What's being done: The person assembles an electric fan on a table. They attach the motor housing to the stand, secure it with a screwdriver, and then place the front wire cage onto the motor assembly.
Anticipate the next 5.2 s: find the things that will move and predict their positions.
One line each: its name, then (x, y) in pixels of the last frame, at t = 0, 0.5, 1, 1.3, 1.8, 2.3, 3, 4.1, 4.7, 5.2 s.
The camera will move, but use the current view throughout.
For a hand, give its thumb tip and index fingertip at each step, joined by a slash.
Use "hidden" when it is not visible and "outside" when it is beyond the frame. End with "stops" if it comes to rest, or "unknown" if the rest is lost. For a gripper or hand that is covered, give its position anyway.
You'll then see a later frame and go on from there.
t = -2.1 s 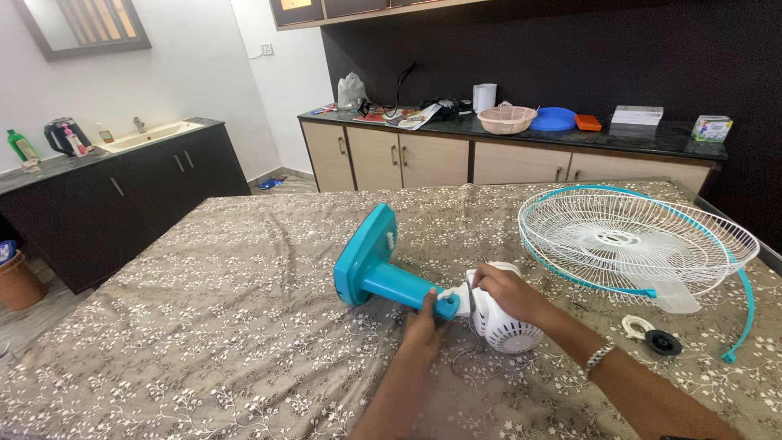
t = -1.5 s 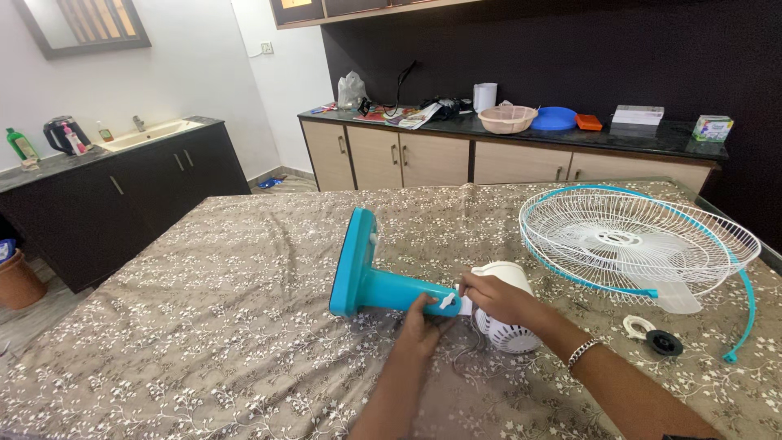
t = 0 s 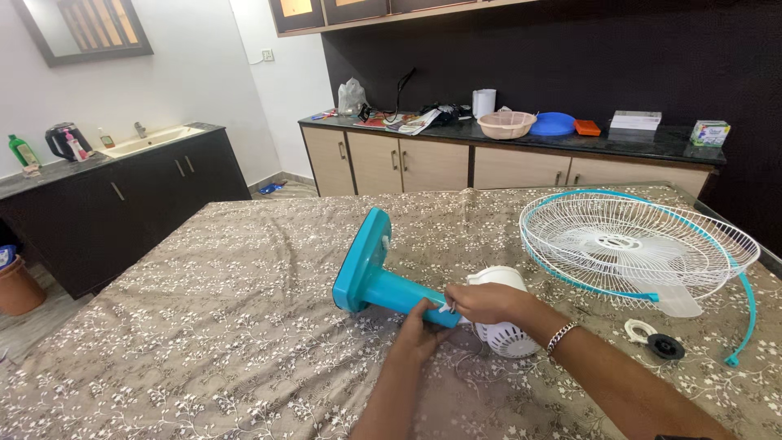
left hand: (432, 304)/(440, 302) (433, 303)/(440, 302) (449, 310)/(441, 300) (453, 304)/(436, 297) (450, 304)/(430, 300) (457, 307)/(431, 296) (460, 310)/(427, 302) (461, 310)/(421, 303) (459, 305)/(419, 303) (450, 298)/(420, 312)
right hand: (456, 304)/(455, 304) (462, 315)/(457, 298) (465, 287)/(471, 272) (463, 286)/(471, 274) (452, 305)/(455, 293) (455, 307)/(449, 291) (453, 314)/(458, 302) (453, 316)/(457, 300) (453, 309)/(452, 297) (465, 274)/(469, 271)

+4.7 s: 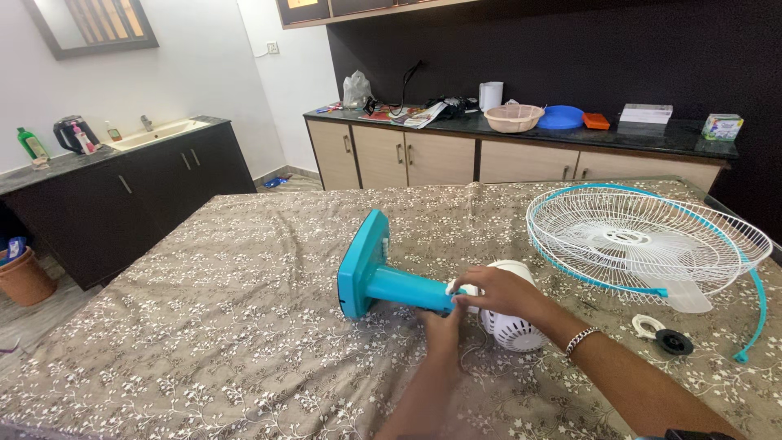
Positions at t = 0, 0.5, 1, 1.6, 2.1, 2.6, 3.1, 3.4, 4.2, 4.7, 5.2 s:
teal fan stand: (385, 282) (382, 284) (381, 281) (387, 276) (387, 274) (413, 247) (422, 244) (412, 295) (405, 319) (390, 279) (383, 267)
left hand: (462, 299)/(423, 296) (454, 292)/(423, 305) (452, 293)/(427, 296) (457, 286)/(430, 295) (458, 295)/(439, 285) (469, 302)/(427, 271) (458, 301)/(420, 269) (452, 295)/(428, 278) (440, 300)/(422, 304) (439, 272)/(439, 270) (438, 264)/(436, 269)
right hand: (457, 302)/(456, 291) (469, 267)/(473, 264) (485, 255)/(495, 239) (504, 260)/(515, 264) (488, 275)/(490, 259) (476, 297)/(468, 277) (472, 294)/(475, 277) (468, 287)/(463, 279) (469, 285)/(465, 279) (487, 262)/(483, 260) (493, 251)/(487, 243)

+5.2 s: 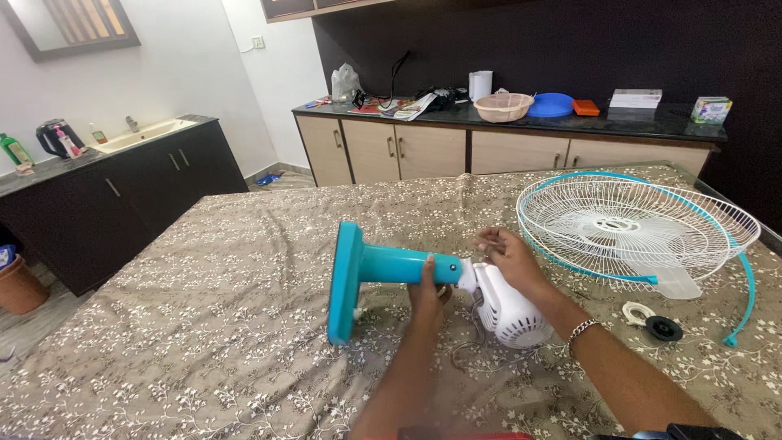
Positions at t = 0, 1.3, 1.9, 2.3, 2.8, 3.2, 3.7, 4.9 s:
right hand: (485, 246)/(479, 238) (457, 277)/(451, 270) (457, 283)/(450, 277) (456, 281)/(454, 279) (455, 284)/(454, 276) (452, 284)/(458, 277) (450, 284)/(452, 279) (444, 358)/(442, 347)

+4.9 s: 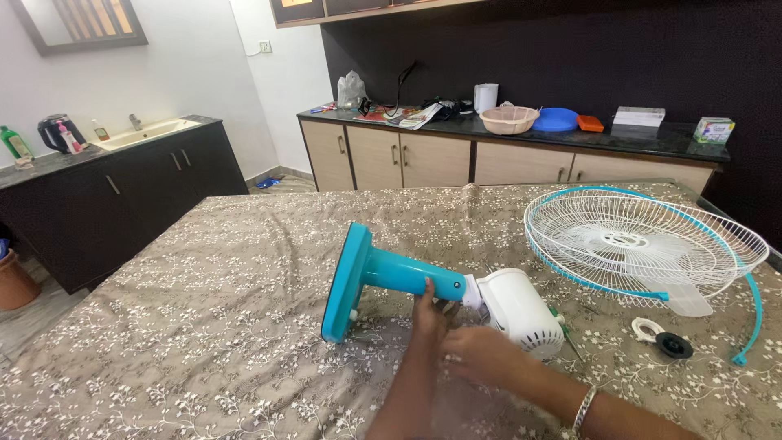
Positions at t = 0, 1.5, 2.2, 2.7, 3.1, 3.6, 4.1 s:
right hand: (449, 368)/(446, 356) (473, 382)/(457, 378) (468, 297)/(465, 272) (460, 297)/(465, 282) (458, 293)/(464, 283) (459, 292)/(458, 281) (460, 294)/(463, 288)

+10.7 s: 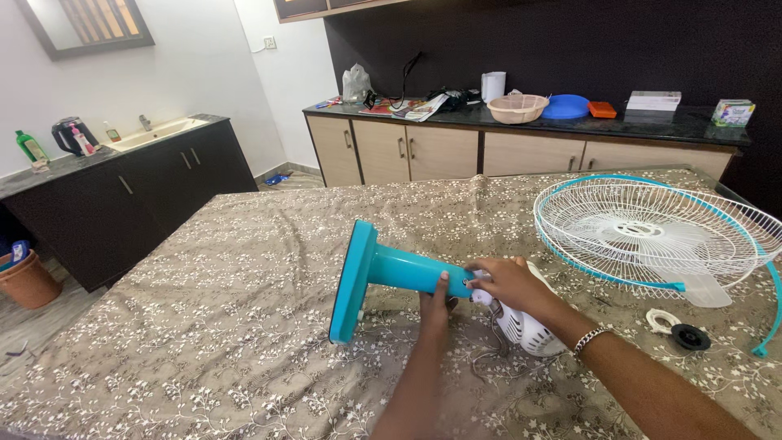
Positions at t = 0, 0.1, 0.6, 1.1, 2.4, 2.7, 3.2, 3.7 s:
teal fan stand: (385, 268) (385, 269) (387, 271) (382, 275) (386, 276) (389, 278) (395, 273) (401, 267)
left hand: (444, 276)/(435, 272) (444, 277)/(435, 273) (445, 277)/(433, 274) (440, 273)/(430, 271) (422, 279)/(415, 277) (431, 279)/(398, 281) (427, 279)/(398, 283) (442, 279)/(432, 284)
right hand: (469, 287)/(468, 270) (467, 288)/(471, 271) (476, 263)/(478, 260) (487, 293)/(487, 278) (502, 278)/(504, 261) (502, 275)/(508, 261) (490, 280)/(497, 264) (487, 278)/(490, 266)

